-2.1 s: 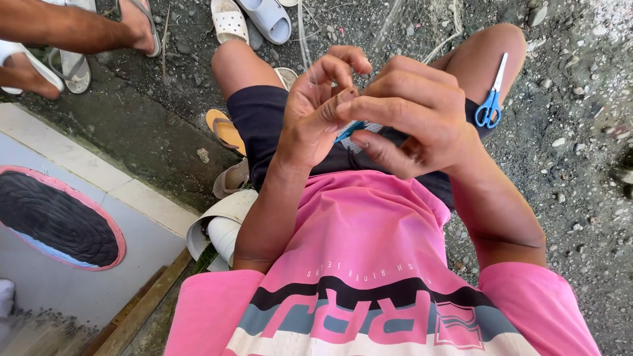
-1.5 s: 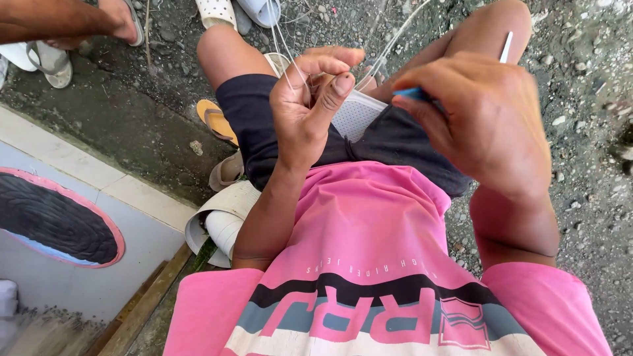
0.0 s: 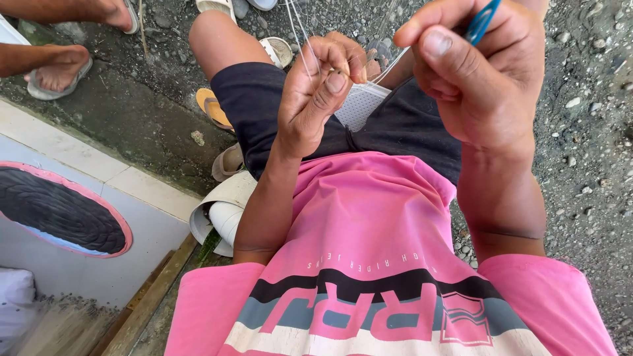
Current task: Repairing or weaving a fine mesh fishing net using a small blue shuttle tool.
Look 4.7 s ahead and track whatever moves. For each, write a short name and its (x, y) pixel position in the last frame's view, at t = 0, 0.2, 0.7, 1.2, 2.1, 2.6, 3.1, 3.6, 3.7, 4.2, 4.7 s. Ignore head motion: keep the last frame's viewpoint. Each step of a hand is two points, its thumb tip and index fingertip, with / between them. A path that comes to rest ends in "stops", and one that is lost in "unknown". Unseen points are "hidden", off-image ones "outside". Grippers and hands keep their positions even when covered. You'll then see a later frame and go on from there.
small blue netting shuttle: (479, 27) (497, 22) (383, 189) (480, 65) (428, 70) (404, 73) (426, 72) outside (606, 214) (447, 98) (464, 109)
fine mesh fishing net with white edge cord: (366, 54) (370, 52) (379, 43) (382, 48) (383, 19) (376, 23) (419, 2) (419, 3) outside (418, 12) (421, 37)
left hand: (340, 78)/(343, 73) (342, 80)/(347, 75) (341, 78)/(344, 77) (344, 80)/(343, 79) (346, 67)/(344, 79) (346, 61)/(349, 74) (380, 61)/(379, 70) (398, 61)/(394, 66) (391, 61)/(389, 71) (383, 62)/(376, 69) (373, 56)/(378, 59)
right hand: (430, 35)/(405, 34) (434, 27)/(405, 27) (369, 182)/(331, 173) (418, 69)/(395, 64) (404, 136)/(367, 81) (390, 64)/(398, 67) (429, 73)/(427, 59) (614, 240)/outside (503, 129)/(497, 127) (448, 110)/(446, 71) (469, 114)/(447, 98)

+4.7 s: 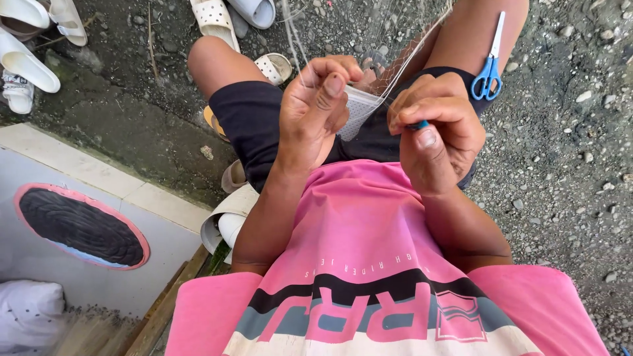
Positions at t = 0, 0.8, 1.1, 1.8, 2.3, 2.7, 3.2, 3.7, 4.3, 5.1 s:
small blue netting shuttle: (419, 126) (436, 145) (420, 98) (372, 90) (402, 146) (346, 227) (354, 243) (510, 33) (474, 123) (434, 125)
fine mesh fishing net with white edge cord: (381, 59) (366, 60) (344, 58) (319, 54) (329, 55) (318, 65) (332, 75) (410, 32) (358, 53) (339, 71)
blue-handled scissors: (492, 61) (492, 61) (492, 61) (492, 61) (492, 61) (492, 61) (492, 61) (483, 49) (418, 107) (393, 101)
left hand: (339, 80)/(345, 81) (319, 100)/(296, 74) (299, 84)/(274, 68) (262, 64)/(236, 55) (294, 87)/(268, 83) (312, 114)/(286, 107) (335, 136)/(315, 131) (414, 76)/(400, 80) (368, 99)/(340, 97) (352, 107)/(327, 105)
right hand: (423, 130)/(405, 115) (449, 176)/(442, 161) (373, 110)/(391, 74) (342, 85)/(343, 79) (367, 147)/(361, 143) (334, 215)/(313, 200) (352, 229)/(310, 211) (486, 33)/(504, 31) (413, 104)/(421, 103) (409, 87)/(401, 101)

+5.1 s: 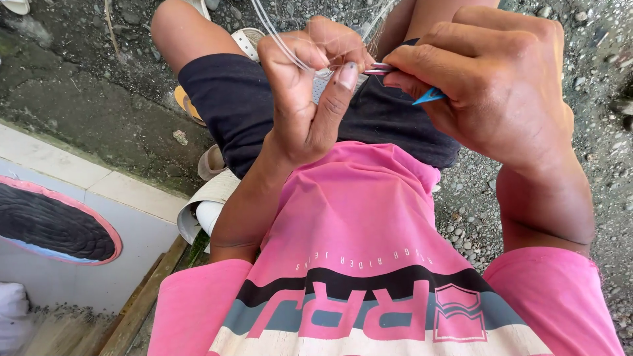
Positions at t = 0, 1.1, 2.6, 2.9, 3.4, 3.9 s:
small blue netting shuttle: (431, 96) (447, 87) (502, 10) (503, 16) (445, 75) outside
fine mesh fishing net with white edge cord: (331, 25) (318, 30) (331, 32) (347, 15) outside outside
blue-handled scissors: (386, 70) (377, 76) (470, 27) (473, 31) (461, 33) (461, 33)
left hand: (346, 71)/(318, 67) (332, 66)/(293, 59) (254, 29)/(259, 31) (258, 24)/(260, 31) (363, 106)/(327, 51) (326, 64)/(272, 56)
right hand: (405, 53)/(396, 69) (372, 82)/(383, 73) (474, 7)/(485, 6) (483, 12)/(492, 7) (440, 81)/(410, 51) outside

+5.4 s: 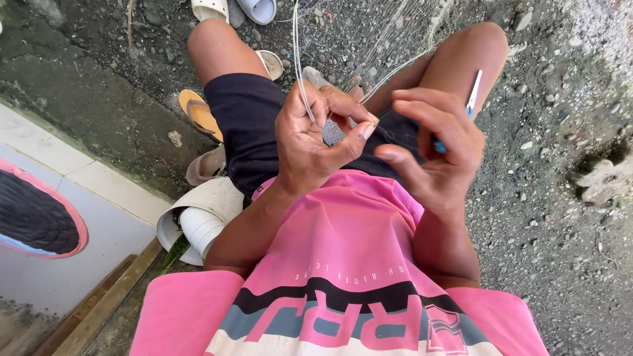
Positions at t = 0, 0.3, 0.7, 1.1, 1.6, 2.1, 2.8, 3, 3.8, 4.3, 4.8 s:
small blue netting shuttle: (439, 146) (423, 148) (448, 147) (425, 141) (433, 133) (426, 135) (440, 143) (440, 144) (449, 144) stops
fine mesh fishing net with white edge cord: (376, 64) (375, 72) (377, 70) (380, 75) (393, 79) (388, 84) (378, 85) (380, 84) (391, 83) (388, 86) (388, 91)
left hand: (368, 124)/(319, 121) (366, 124)/(322, 118) (365, 120)/(320, 116) (363, 120)/(320, 118) (346, 111)/(316, 107) (296, 87)/(307, 84) (317, 113)/(311, 91) (316, 112)/(307, 86) (328, 97)/(301, 93) (316, 96)/(299, 93) (320, 102)/(305, 96)
right hand: (383, 152)/(402, 108) (383, 133)/(385, 115) (399, 154)/(402, 114) (374, 125)/(375, 128) (401, 109)/(399, 110) (392, 122)/(392, 120) (401, 129)/(404, 126) (400, 130)/(403, 128) (408, 132)/(411, 129) stops

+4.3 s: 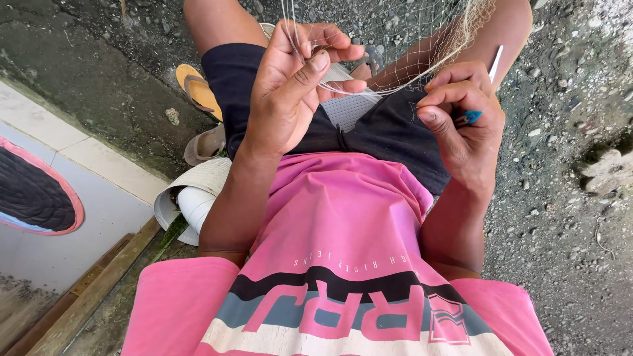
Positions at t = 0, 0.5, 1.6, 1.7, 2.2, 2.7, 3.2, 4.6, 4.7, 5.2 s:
small blue netting shuttle: (468, 118) (468, 117) (450, 128) (448, 130) (453, 135) (449, 134) (452, 132) (502, 148) (481, 160) (459, 156)
fine mesh fishing net with white edge cord: (405, 49) (405, 56) (426, 67) (428, 68) (445, 71) (442, 74) (439, 79) (438, 78) (440, 80) (435, 78)
blue-handled scissors: (494, 69) (494, 69) (494, 69) (494, 69) (494, 69) (494, 69) (494, 69) (473, 112) (446, 123) (428, 110)
left hand: (326, 58)/(307, 55) (329, 65)/(312, 58) (347, 72)/(328, 64) (350, 67)/(329, 62) (403, 100)/(404, 93) (399, 83)/(388, 78) (387, 78)/(373, 68) (402, 99)/(374, 62) (404, 100)/(374, 63) (405, 104)/(375, 70)
right hand: (423, 106)/(423, 102) (421, 108)/(423, 103) (410, 118)/(407, 112) (407, 118)/(405, 113) (409, 120)/(407, 115) (404, 117)/(403, 113) (408, 117)/(408, 114) (470, 110)/(463, 103) (432, 125)/(433, 123) (421, 115)/(424, 109)

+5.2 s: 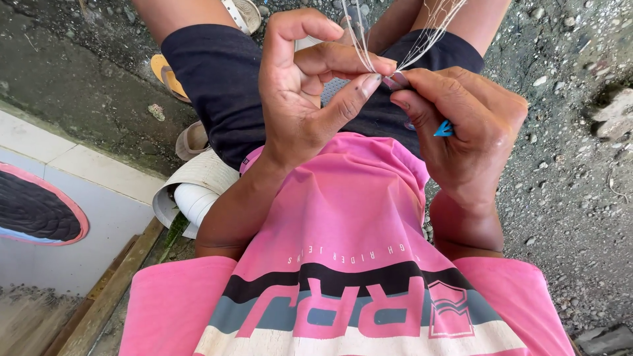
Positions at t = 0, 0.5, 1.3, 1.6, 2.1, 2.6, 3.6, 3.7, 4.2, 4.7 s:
small blue netting shuttle: (444, 130) (532, 4) (557, 32) (448, 51) (447, 73) (442, 71) (478, 51) (475, 17) (428, 71) (471, 99)
fine mesh fishing net with white edge cord: (405, 42) (403, 27) outside outside (421, 3) (417, 9) (386, 9) (337, 17) (377, 13) (373, 18)
blue-handled scissors: (398, 83) (486, 39) (485, 32) stops
left hand: (374, 77)/(333, 40) (346, 56)/outside outside outside (318, 12)/(336, 2) (297, 12)/(319, 13) (332, 63)/(314, 32) (364, 98)/(323, 43) (353, 63)/(296, 42) (341, 58)/(290, 41)
right hand: (397, 87)/(400, 79) outside (509, 6)/(525, 4) (432, 46)/(402, 15) (413, 57)/(407, 51) (402, 56)/(397, 53) (542, 12)/(469, 32) outside/(457, 5) (386, 75)/(392, 45) (399, 70)/(409, 61)

